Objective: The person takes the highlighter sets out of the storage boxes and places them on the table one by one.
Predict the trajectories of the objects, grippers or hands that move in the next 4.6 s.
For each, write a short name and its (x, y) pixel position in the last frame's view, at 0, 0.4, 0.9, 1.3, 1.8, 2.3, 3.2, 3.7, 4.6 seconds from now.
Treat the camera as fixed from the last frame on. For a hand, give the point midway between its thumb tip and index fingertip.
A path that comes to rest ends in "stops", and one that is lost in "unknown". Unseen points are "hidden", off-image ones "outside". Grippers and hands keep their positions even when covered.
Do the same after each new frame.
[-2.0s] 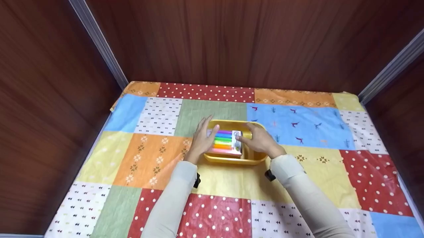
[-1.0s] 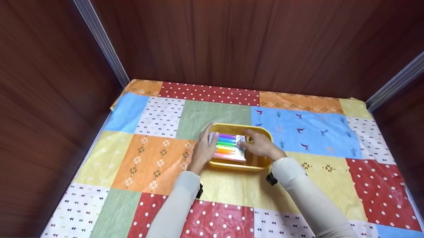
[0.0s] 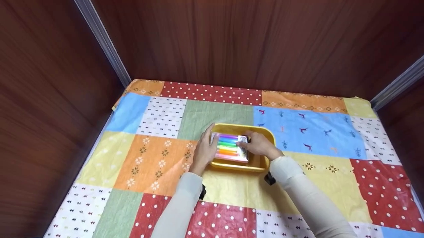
bright rainbow highlighter pack: (231, 147) (232, 148) (232, 148) (232, 150) (233, 149) (236, 150) (245, 146) (250, 140) (268, 140)
right hand: (242, 137) (243, 138) (244, 138) (246, 143) (245, 144) (248, 145) (259, 140) (265, 136) (284, 141)

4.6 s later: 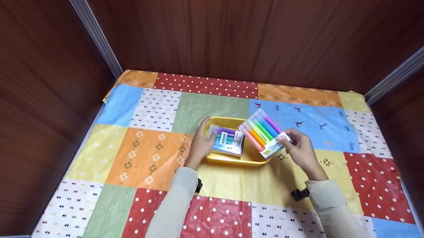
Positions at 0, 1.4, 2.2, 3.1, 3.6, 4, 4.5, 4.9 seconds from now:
bright rainbow highlighter pack: (264, 134) (290, 144) (287, 151) stops
right hand: (280, 135) (302, 152) (299, 158) (299, 162) (301, 161) (299, 156) (289, 149) (276, 141)

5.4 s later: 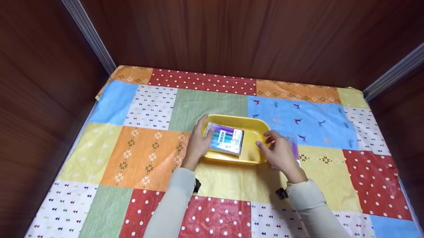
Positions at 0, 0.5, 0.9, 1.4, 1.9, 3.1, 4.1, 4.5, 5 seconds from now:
blue and purple highlighter pack: (225, 139) (225, 139) (225, 139) (225, 139) (225, 139) (224, 138) (228, 141) (230, 141) (234, 141)
right hand: (263, 137) (252, 138) (248, 136) (241, 131) (239, 127) (233, 133) (238, 135) (240, 137) (245, 136)

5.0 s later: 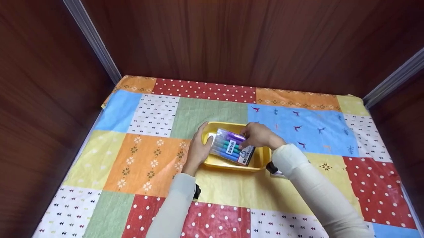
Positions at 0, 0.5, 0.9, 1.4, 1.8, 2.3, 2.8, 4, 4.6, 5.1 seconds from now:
blue and purple highlighter pack: (233, 147) (239, 143) (247, 140) (267, 137) (281, 134) (300, 134) (312, 144) (319, 159) stops
right hand: (244, 143) (249, 138) (257, 136) (278, 136) (294, 136) (313, 138) (323, 148) (330, 163) (333, 166) (333, 166)

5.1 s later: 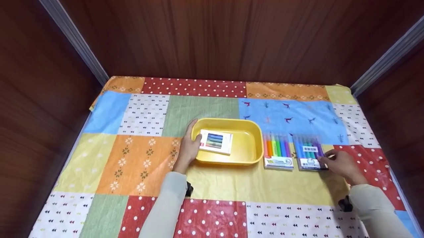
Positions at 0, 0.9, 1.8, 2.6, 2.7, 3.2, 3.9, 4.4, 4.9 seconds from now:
right hand: (324, 155) (305, 140) (250, 129) (234, 129) (231, 130) (222, 135) (221, 140) (221, 141) (225, 139)

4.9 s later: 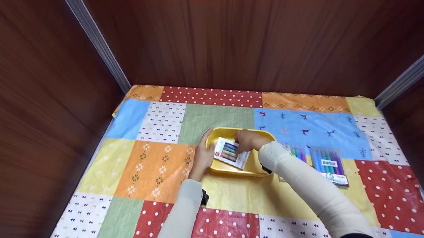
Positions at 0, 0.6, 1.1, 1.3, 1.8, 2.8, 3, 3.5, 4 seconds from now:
white box of colored markers: (231, 153) (237, 153) (238, 151) (242, 149) (257, 144) (305, 144) (314, 145) (338, 151) (354, 158)
right hand: (239, 148) (244, 148) (247, 146) (251, 145) (266, 139) (315, 142) (324, 143) (346, 150) (365, 158)

